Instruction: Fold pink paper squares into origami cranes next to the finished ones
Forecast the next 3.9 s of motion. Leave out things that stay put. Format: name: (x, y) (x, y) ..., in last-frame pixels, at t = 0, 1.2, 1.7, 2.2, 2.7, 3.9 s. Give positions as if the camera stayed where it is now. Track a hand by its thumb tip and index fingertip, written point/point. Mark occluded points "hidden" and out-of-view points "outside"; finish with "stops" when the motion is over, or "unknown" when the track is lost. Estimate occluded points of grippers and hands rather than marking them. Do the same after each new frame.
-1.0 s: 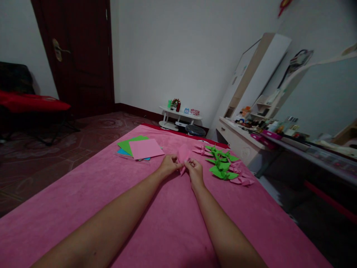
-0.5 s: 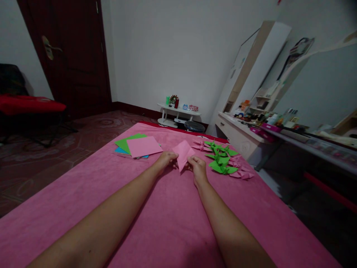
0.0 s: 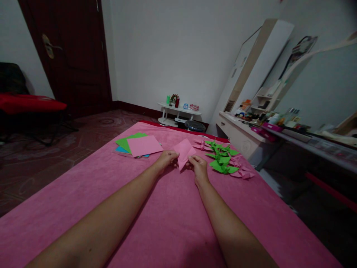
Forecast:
partly folded pink origami paper: (184, 153) (186, 156) (184, 158) (183, 158) (182, 159) (182, 163)
left hand: (182, 154)/(175, 160) (183, 162)/(184, 152) (183, 157)/(184, 159) (181, 154)/(180, 161) (178, 153)/(181, 156) (180, 165)/(178, 156)
right hand: (189, 157)/(189, 161) (190, 157)/(191, 154) (191, 154)/(190, 152) (190, 155)/(191, 152) (189, 156)/(190, 155) (189, 164)/(188, 163)

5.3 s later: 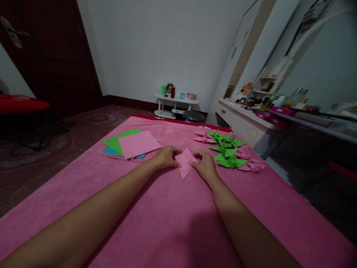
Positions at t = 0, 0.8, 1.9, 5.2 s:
left hand: (181, 167)/(183, 156) (180, 166)/(182, 160) (182, 166)/(181, 162) (181, 167)/(182, 166)
right hand: (191, 162)/(191, 156) (190, 166)/(189, 157) (190, 165)/(193, 166) (191, 168)/(191, 169)

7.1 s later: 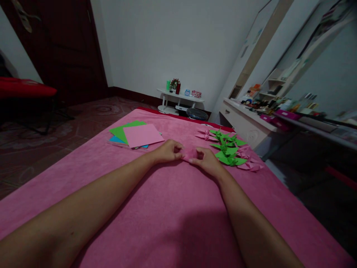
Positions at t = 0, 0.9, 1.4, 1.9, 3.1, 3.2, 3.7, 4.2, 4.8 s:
partly folded pink origami paper: (189, 155) (193, 146) (194, 142) (193, 139) (195, 129) (195, 129) (196, 128) (194, 131) (194, 137)
left hand: (185, 156)/(182, 156) (193, 141)/(193, 134) (201, 142)/(199, 132) (183, 133)/(187, 126) (187, 145)/(184, 139) (189, 145)/(186, 139) (190, 136)/(189, 137) (195, 133)/(192, 114) (200, 144)/(196, 139)
right hand: (189, 162)/(191, 159) (200, 146)/(199, 136) (203, 144)/(202, 134) (209, 130)/(206, 122) (205, 137)/(201, 134) (205, 137)/(201, 137) (205, 140)/(202, 140) (199, 141)/(202, 124) (200, 138)/(199, 140)

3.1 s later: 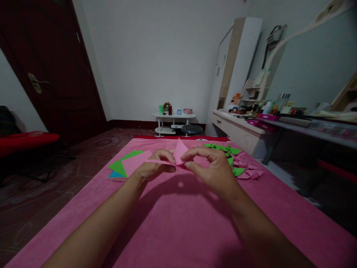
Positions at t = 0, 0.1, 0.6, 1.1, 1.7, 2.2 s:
partly folded pink origami paper: (178, 156) (178, 156) (180, 155) (181, 155) (183, 161) (186, 161)
left hand: (176, 171)/(173, 166) (176, 171)/(173, 167) (176, 162)/(176, 163) (182, 158)/(178, 139) (188, 166)/(185, 161) (185, 156)/(179, 167)
right hand: (187, 162)/(183, 161) (188, 162)/(183, 164) (188, 164)/(185, 165) (187, 164)/(188, 147) (188, 160)/(189, 162) (191, 161)/(192, 163)

